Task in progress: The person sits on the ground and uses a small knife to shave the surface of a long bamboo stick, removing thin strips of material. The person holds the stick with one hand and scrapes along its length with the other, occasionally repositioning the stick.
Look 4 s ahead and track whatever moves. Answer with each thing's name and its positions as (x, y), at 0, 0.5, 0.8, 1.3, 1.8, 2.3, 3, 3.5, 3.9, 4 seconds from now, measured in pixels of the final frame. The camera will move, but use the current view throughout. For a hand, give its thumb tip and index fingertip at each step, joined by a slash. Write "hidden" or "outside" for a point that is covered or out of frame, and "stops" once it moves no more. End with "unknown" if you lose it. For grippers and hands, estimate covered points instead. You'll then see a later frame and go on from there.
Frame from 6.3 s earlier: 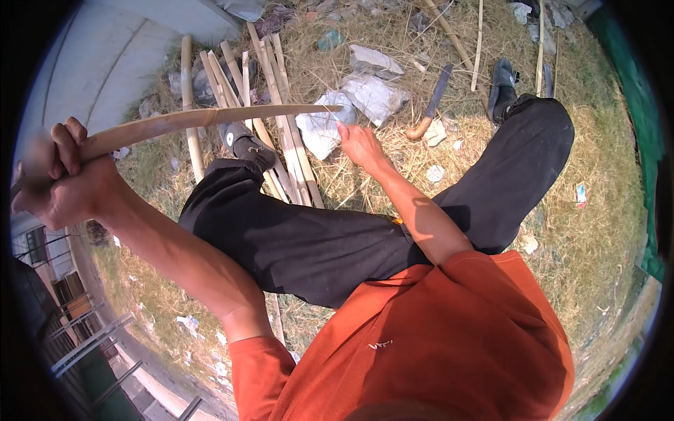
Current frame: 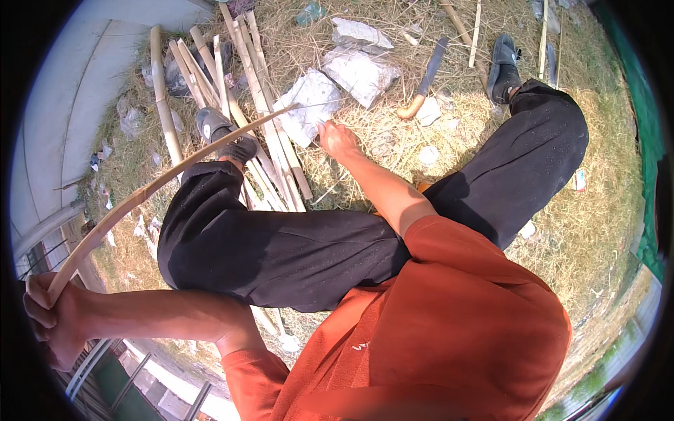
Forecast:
long split bamboo stick: hidden (116, 208) (157, 173) (248, 70) (292, 70) (318, 64) (323, 65) (395, 20) (369, 6) (329, 6)
small blue utility knife: (330, 121) (278, 76) (235, 108) (307, 75) (332, 85) (347, 83) (365, 62) (432, 10) (455, 27) (441, 30)
right hand: (319, 125)/(327, 132) (241, 115)/(260, 88) (198, 165)/(207, 118) (284, 109)/(288, 103) (308, 111)/(312, 103) (333, 97)/(318, 99) (342, 85)/(339, 89) outside (473, 7)/outside (460, 11)/(434, 2)

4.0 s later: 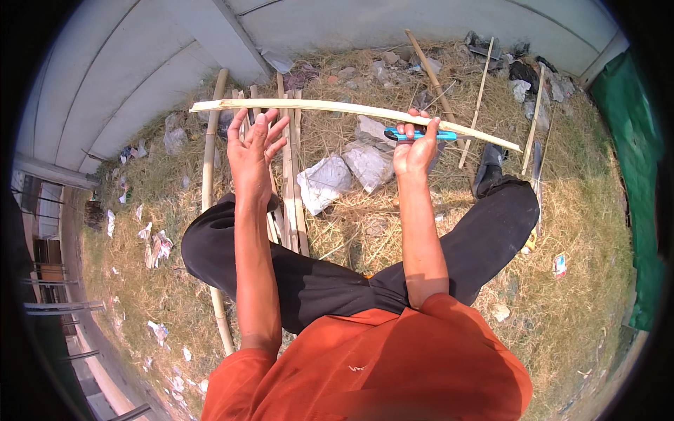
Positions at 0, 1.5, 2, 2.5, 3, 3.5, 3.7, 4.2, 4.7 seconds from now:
long split bamboo stick: (356, 108) (243, 110) (256, 114) (268, 115) (279, 120) (296, 112) (292, 108) (304, 113) (296, 105)
small blue utility knife: (425, 135) (237, 117) (241, 129) (321, 159) (274, 146) (364, 182) (347, 161) (341, 142) (307, 120)
left hand: (261, 116)/(250, 110) (184, 105)/(176, 85) (216, 113)/(207, 99) (231, 114)/(222, 100) (241, 121)/(238, 108) (246, 101)/(239, 90) (252, 94)/(243, 84) (266, 107)/(259, 99) (256, 95)/(249, 84)
right hand: (441, 120)/(424, 113) (240, 141)/(241, 122) (251, 157)/(262, 146) (325, 176)/(333, 178) (283, 171)/(297, 165) (356, 169)/(359, 168) (346, 171)/(350, 175) (346, 157)/(353, 154) (309, 136)/(314, 133)

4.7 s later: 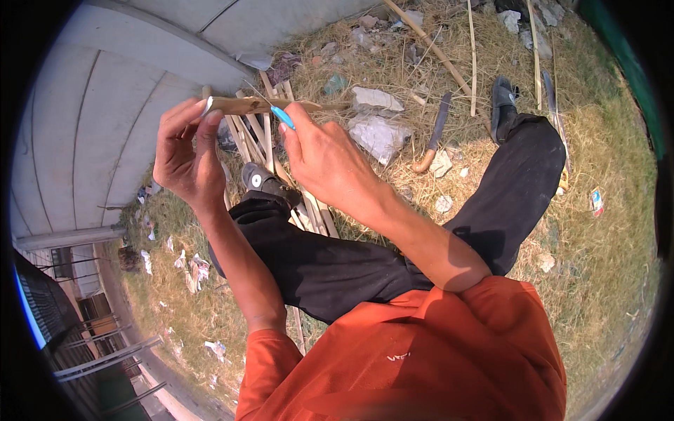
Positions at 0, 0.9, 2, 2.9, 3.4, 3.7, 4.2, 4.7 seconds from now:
long split bamboo stick: (258, 105) (250, 109) (240, 111) (241, 111) (246, 108) (246, 114) (234, 111) (171, 166)
small blue utility knife: (280, 115) (292, 115) (365, 143) (342, 140) (289, 120) (321, 127) (366, 144) (307, 130)
left hand: (213, 112)/(199, 104) (196, 119)/(182, 113) (190, 124)/(175, 117) (195, 128)/(191, 115) (195, 117)/(192, 104) (198, 124)/(191, 109) (173, 128)/(167, 114) (30, 185)/(38, 164)
right hand: (287, 131)/(293, 125) (297, 122)/(307, 126) (363, 147)/(368, 148) (341, 149)/(347, 150) (293, 125)/(300, 137) (326, 134)/(333, 139) (366, 149)/(372, 159) (311, 137)/(322, 155)

